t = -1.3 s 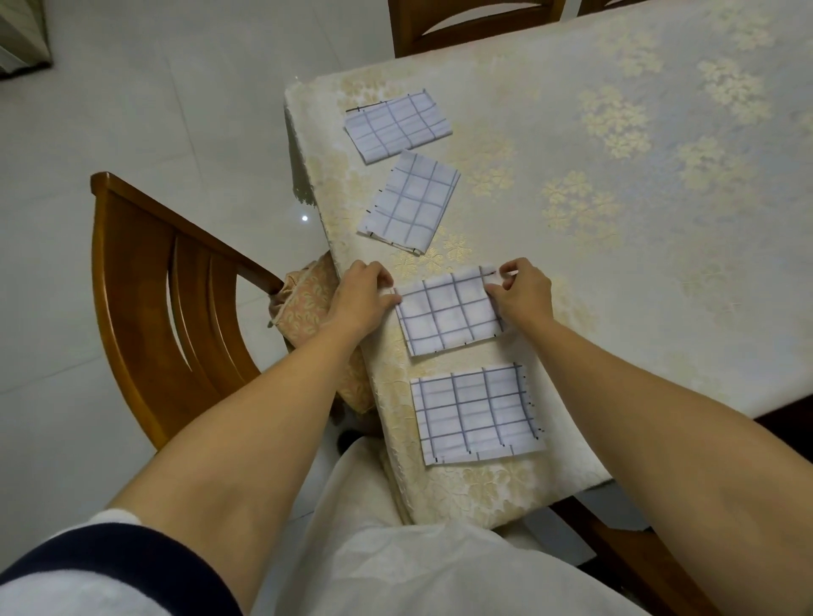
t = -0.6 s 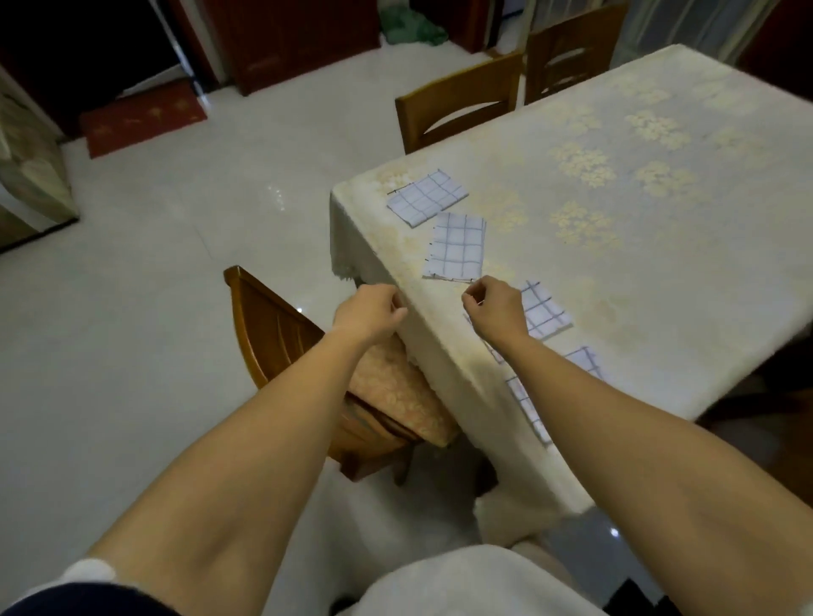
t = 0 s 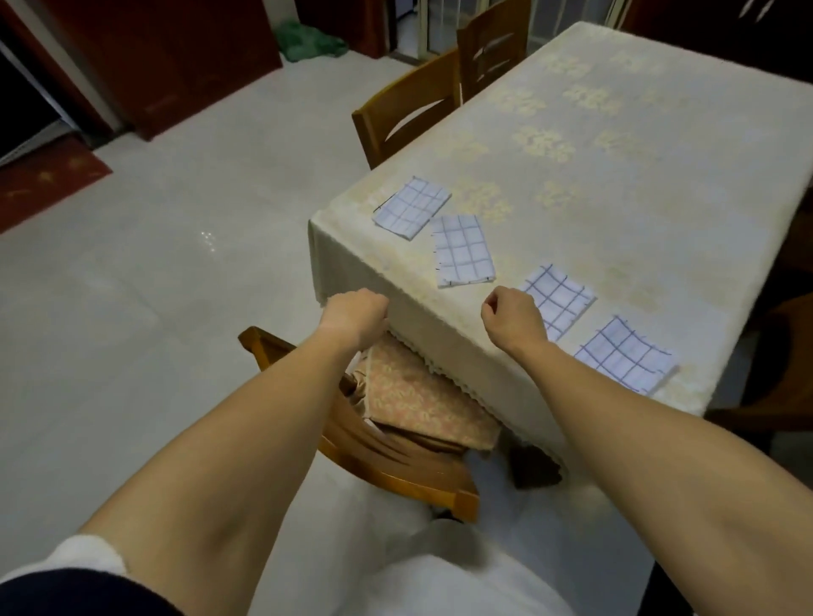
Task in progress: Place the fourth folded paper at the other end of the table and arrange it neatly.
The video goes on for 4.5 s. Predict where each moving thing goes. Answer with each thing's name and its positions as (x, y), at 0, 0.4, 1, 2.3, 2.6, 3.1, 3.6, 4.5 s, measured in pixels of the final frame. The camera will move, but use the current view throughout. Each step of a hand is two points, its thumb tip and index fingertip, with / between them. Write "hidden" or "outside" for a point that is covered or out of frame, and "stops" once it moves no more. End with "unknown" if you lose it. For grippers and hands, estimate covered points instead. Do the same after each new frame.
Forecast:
folded white grid-patterned paper: (461, 250) (461, 250) (467, 250) (482, 261) stops
folded white grid-patterned paper: (412, 207) (412, 207) (412, 207) (411, 199) (413, 209) (425, 226) stops
left hand: (376, 313)/(371, 325) (394, 282)/(390, 281) (440, 278)/(449, 251) (424, 215)/(426, 202) (388, 209)/(390, 197) (400, 227)/(403, 212) (406, 225)/(403, 202) (405, 236)/(409, 210)
right hand: (489, 301)/(489, 312) (483, 273)/(488, 269) (484, 273)/(503, 284) (442, 237)/(447, 244) (418, 219)/(420, 228) (423, 238)/(432, 249) (423, 233)/(448, 231) (421, 233)/(447, 217)

